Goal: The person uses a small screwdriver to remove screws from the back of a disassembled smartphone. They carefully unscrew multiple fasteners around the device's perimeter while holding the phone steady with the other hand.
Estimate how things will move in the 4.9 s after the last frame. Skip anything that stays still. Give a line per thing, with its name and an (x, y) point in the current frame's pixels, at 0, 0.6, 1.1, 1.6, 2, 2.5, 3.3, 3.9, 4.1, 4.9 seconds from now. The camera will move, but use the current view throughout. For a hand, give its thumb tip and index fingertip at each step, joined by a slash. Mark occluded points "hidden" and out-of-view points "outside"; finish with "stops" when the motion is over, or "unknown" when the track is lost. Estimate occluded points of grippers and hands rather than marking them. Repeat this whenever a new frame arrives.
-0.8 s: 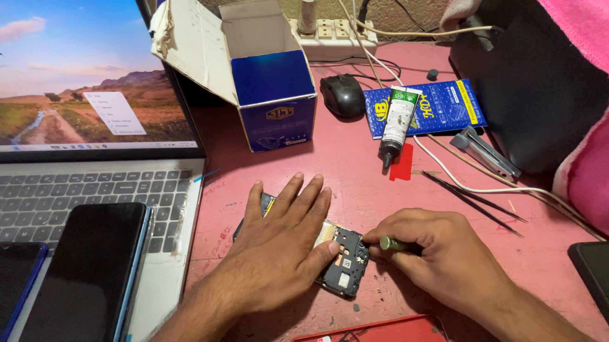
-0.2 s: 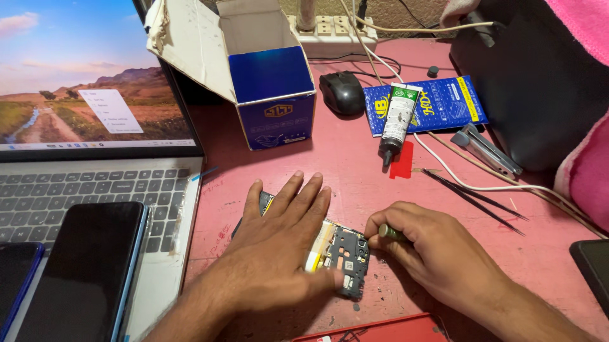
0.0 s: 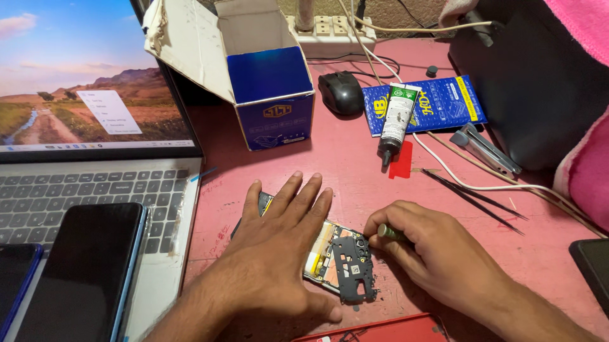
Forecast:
small green-handled screwdriver: (390, 234) (390, 241) (391, 235) (385, 239) (399, 236) (386, 274) (384, 262) (398, 237) (397, 227) (373, 259)
black plastic phone motherboard cover: (354, 269) (356, 274) (344, 261) stops
left hand: (335, 314)/(322, 193) (333, 294)/(322, 192) (308, 286)/(320, 191) (334, 288)/(320, 191) (347, 294)/(337, 221) (339, 292)/(341, 234) (329, 289)/(322, 218) (337, 292)/(337, 237) (338, 293)/(335, 240) (330, 282)/(328, 235)
right hand: (379, 244)/(372, 228) (371, 274)/(369, 240) (363, 254)/(363, 240) (360, 257)/(363, 234) (381, 243)/(369, 228) (386, 289)/(372, 257) (382, 268)/(355, 248) (369, 252)/(382, 237) (363, 250)/(376, 234) (372, 270)/(351, 244)

